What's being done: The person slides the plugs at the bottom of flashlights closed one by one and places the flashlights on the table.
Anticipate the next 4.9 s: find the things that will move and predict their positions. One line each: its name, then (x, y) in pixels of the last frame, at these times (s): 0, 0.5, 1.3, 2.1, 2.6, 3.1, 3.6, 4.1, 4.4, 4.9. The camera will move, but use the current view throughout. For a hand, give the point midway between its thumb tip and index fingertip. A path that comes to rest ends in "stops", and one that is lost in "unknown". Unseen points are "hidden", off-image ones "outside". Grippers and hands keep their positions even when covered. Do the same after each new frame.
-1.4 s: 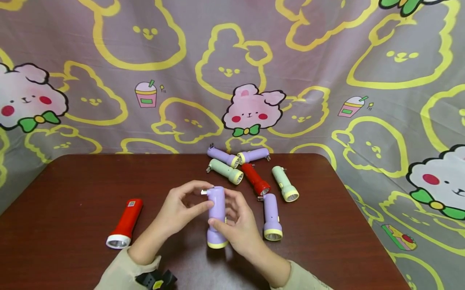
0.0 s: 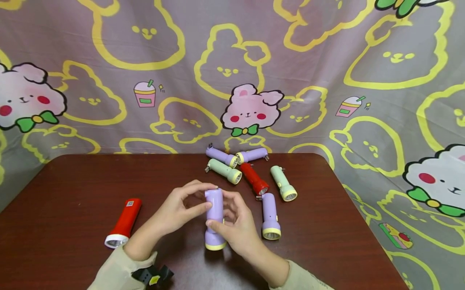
purple flashlight with yellow rim: (214, 219) (214, 218) (213, 218) (203, 219) (193, 218) (181, 220) (170, 219) (158, 218) (151, 221) (149, 218)
left hand: (214, 198) (213, 196) (210, 197) (198, 197) (169, 192) (146, 195) (133, 201) (130, 210) (130, 215) (128, 216)
right hand: (212, 209) (212, 208) (209, 208) (199, 207) (190, 207) (179, 208) (167, 207) (156, 206) (149, 207) (146, 205)

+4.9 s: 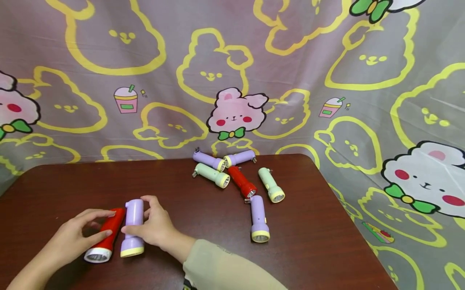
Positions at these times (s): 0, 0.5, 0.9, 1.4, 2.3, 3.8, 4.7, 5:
left hand: (111, 227) (111, 227) (111, 226) (111, 228) (112, 228) (115, 228) (130, 226) (133, 226)
right hand: (131, 214) (128, 217) (127, 219) (127, 221) (129, 221) (157, 210) (219, 197) (238, 195)

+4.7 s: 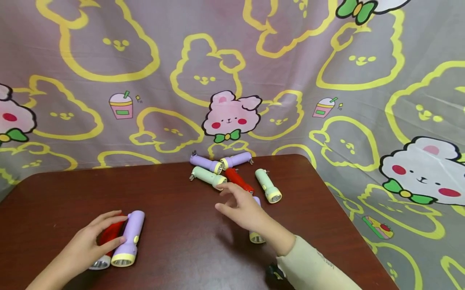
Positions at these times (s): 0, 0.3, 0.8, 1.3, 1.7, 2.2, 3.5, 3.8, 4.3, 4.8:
purple flashlight with yellow rim: (256, 232) (256, 232) (256, 232) (256, 232) (255, 220) (256, 219) (252, 212) (250, 212) (243, 213) (235, 213)
right hand: (216, 198) (235, 196) (257, 199) (256, 207) (253, 207) (253, 207) (252, 202) (248, 204) (240, 204) (233, 204)

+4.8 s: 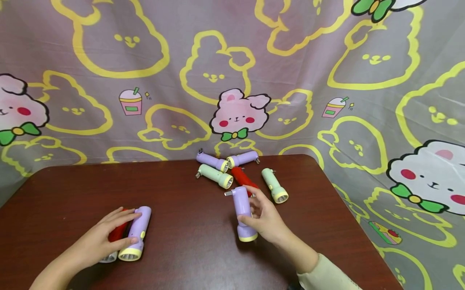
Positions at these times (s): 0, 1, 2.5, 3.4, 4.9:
purple flashlight with yellow rim: (244, 213) (225, 220) (213, 222) (210, 222) (211, 216)
left hand: (138, 228) (137, 226) (189, 199) (203, 199) (206, 198)
right hand: (240, 204) (220, 209) (211, 209) (208, 211) (209, 206)

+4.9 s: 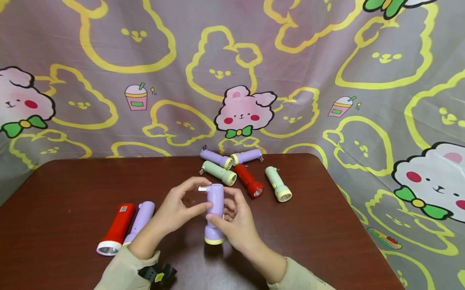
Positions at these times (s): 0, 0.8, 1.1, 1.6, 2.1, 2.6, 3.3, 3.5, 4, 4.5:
purple flashlight with yellow rim: (215, 213) (214, 215) (214, 217) (213, 218) (210, 220) (208, 220) (207, 221) (203, 221) (194, 220) (185, 220)
left hand: (210, 196) (212, 197) (214, 198) (214, 199) (212, 200) (209, 201) (187, 198) (179, 196) (158, 201) (145, 209)
right hand: (213, 204) (212, 206) (212, 207) (211, 209) (209, 211) (207, 209) (205, 207) (201, 208) (192, 208) (182, 208)

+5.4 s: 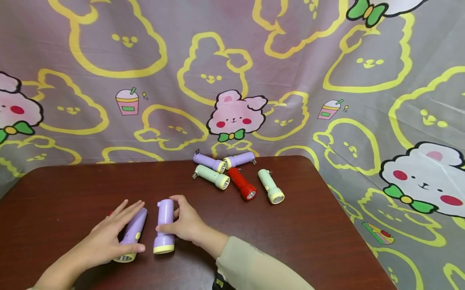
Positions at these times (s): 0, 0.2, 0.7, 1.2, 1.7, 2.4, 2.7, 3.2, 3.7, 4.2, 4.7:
purple flashlight with yellow rim: (165, 226) (160, 228) (153, 230) (153, 232) (152, 235) (157, 233) stops
left hand: (144, 224) (145, 225) (146, 227) (147, 229) (149, 230) (150, 231) (151, 232) (152, 232) stops
right hand: (162, 214) (158, 216) (152, 219) (152, 220) (154, 218) (165, 214) (180, 206) (210, 180) (215, 174) (212, 175) (212, 177)

